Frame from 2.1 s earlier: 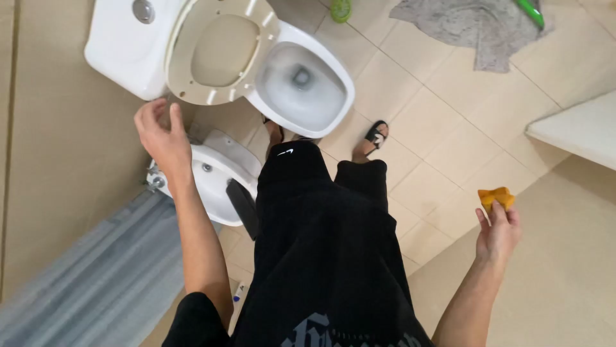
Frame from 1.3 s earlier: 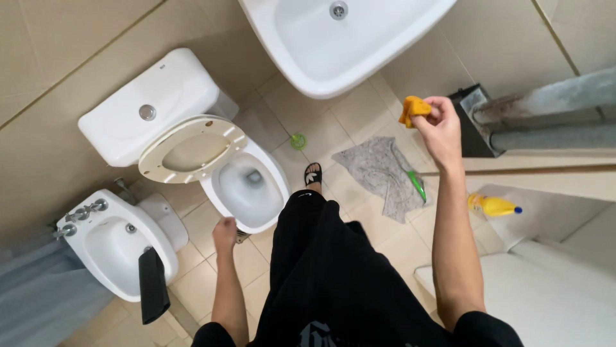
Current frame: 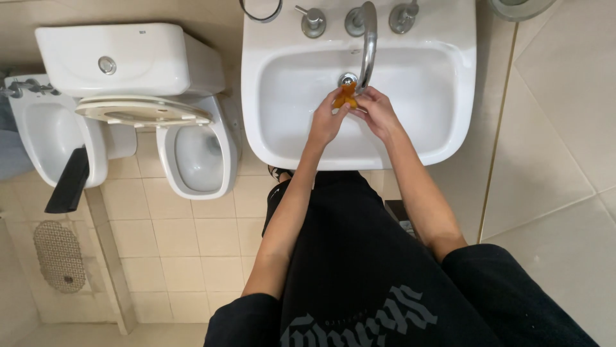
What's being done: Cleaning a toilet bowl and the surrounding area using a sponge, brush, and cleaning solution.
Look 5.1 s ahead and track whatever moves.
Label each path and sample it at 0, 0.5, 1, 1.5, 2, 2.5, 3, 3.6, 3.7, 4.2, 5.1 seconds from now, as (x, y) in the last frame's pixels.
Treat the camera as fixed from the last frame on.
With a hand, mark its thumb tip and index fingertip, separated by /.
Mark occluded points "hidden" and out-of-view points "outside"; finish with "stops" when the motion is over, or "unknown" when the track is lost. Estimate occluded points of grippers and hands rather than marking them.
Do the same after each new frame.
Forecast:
orange sponge: (346, 95) (335, 109) (338, 106) hidden hidden hidden (317, 120) (299, 145) (297, 147) (276, 158) (264, 110)
left hand: (349, 104)/(340, 87) (344, 103)/(336, 104) (352, 115)/(333, 92) (343, 98)/(345, 107) (346, 108)/(345, 103) (332, 108)/(325, 121) (322, 125)/(311, 114) (298, 138)/(296, 134) (293, 146)/(290, 138) (276, 156)/(269, 150) (270, 115)/(273, 115)
right hand: (356, 96)/(353, 90) (357, 102)/(355, 96) (345, 97)/(348, 102) (339, 100)/(345, 104) (338, 103)/(342, 98) (368, 107)/(368, 100) (362, 112)/(370, 85) (361, 135)/(362, 122) (351, 150)/(351, 140) (275, 168)/(272, 154) (279, 136)/(275, 111)

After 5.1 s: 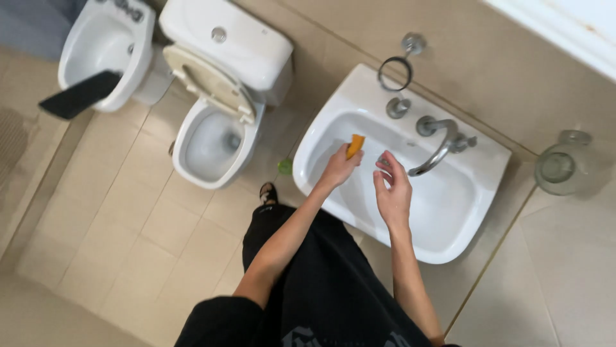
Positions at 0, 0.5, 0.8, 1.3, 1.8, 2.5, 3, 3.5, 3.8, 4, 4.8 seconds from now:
orange sponge: (355, 146) (357, 144) (361, 139) (371, 144) (372, 148) (370, 154) (357, 152) (281, 154) (180, 190) (154, 187) (171, 129)
clear pump soap bottle: hidden hidden hidden (414, 193) (408, 196) (486, 180) hidden hidden hidden hidden hidden
left hand: (362, 152)/(356, 153) (359, 145)/(358, 138) (362, 146)/(356, 135) (373, 155)/(366, 137) (374, 159)/(370, 143) (368, 166)/(363, 151) (356, 158)/(352, 150) (275, 160)/(273, 153) (172, 189)/(172, 181) (149, 190)/(147, 185) (137, 175)/(144, 176)

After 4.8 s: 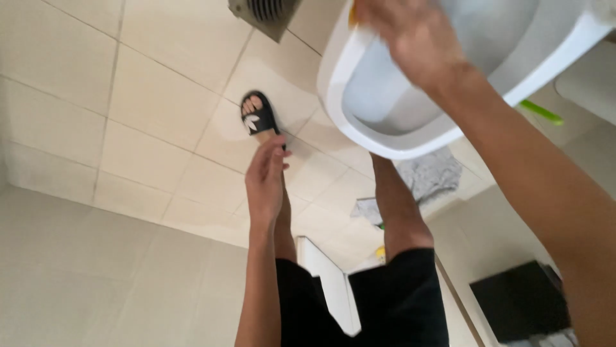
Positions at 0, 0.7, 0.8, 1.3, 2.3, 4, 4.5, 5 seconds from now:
orange sponge: (354, 13) (318, 96) (313, 107) (364, 137) (368, 138) hidden hidden hidden
left hand: (277, 152)/(283, 144) (277, 154)/(285, 146) (275, 156)/(283, 147) (270, 151)/(277, 143) (320, 158)/(315, 141) (347, 174)/(347, 158) (334, 180)/(335, 165) (313, 183)/(315, 167)
right hand: (400, 22)/(377, 7) (334, 102)/(323, 98) (338, 96)/(321, 94) (386, 145)/(364, 138) (375, 153)/(371, 137) (532, 125)/(540, 110) unknown

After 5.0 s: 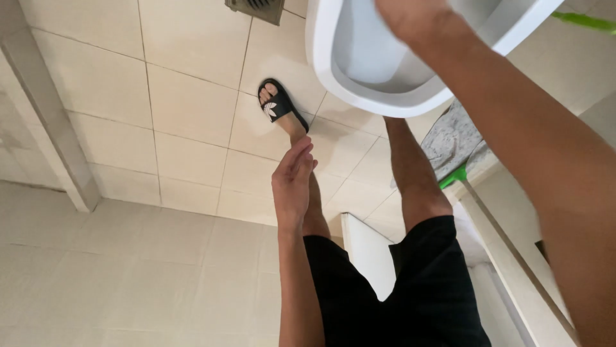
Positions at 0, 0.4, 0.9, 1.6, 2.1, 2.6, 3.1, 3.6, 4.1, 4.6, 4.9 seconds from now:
orange sponge: hidden (341, 39) hidden hidden (327, 3) (334, 7) (361, 4) (340, 23) (323, 59) (366, 48) (391, 42)
left hand: (307, 159)/(308, 143) (303, 172)/(303, 157) (301, 174)/(301, 158) (299, 164)/(298, 146) (302, 160)/(300, 146) (306, 163)/(305, 149) (298, 167)/(297, 152) (301, 165)/(298, 152) (298, 169)/(296, 154) (301, 171)/(301, 157) (300, 180)/(297, 165)
right hand: (350, 11)/outside (386, 51)/(354, 39) outside outside outside/(347, 13) (341, 9)/(338, 1) outside (352, 27)/(342, 19) (329, 59)/(328, 59) (356, 3)/(354, 11) (392, 47)/(388, 41)

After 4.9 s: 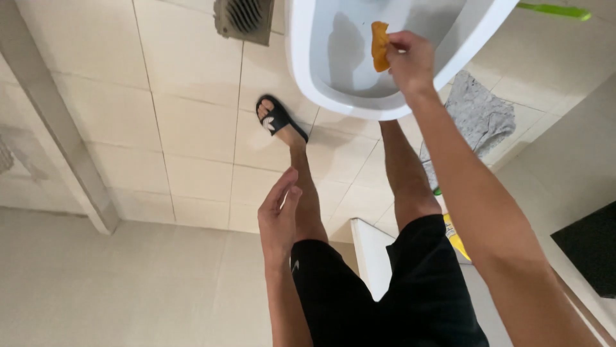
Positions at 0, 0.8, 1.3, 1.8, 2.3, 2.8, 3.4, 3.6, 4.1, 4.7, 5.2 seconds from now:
orange sponge: (380, 46) (381, 73) (332, 91) (388, 56) (462, 8) hidden hidden hidden hidden (360, 102) (511, 113)
left hand: (297, 188)/(294, 173) (298, 183)/(296, 168) (302, 187)/(300, 171) (297, 183)/(295, 167) (301, 189)/(299, 175) (307, 193)/(304, 177) (301, 205)/(298, 188) (304, 204)/(300, 189) (290, 203)/(283, 185) (273, 223)/(266, 201) (209, 270)/(201, 252)
right hand: (382, 51)/(377, 46) (389, 74)/(382, 69) (344, 94)/(338, 90) (422, 92)/(414, 71) (488, 43)/(473, 18) unknown

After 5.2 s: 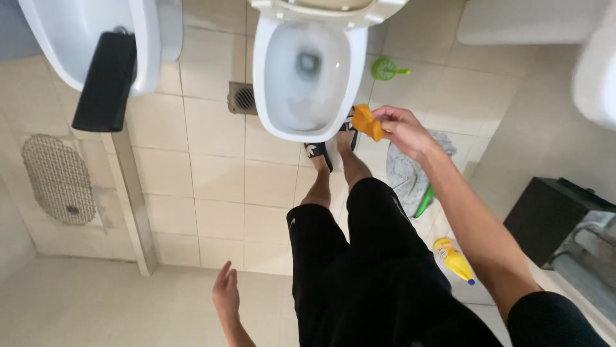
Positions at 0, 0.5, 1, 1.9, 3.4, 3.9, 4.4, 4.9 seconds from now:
orange sponge: (367, 121) outside outside hidden outside hidden hidden hidden
left hand: (234, 269)/(230, 262) (284, 251)/(282, 244) (368, 258)/(360, 249) (377, 261)/(366, 253) outside outside outside outside
right hand: (379, 125)/(370, 118) outside outside outside outside outside outside outside

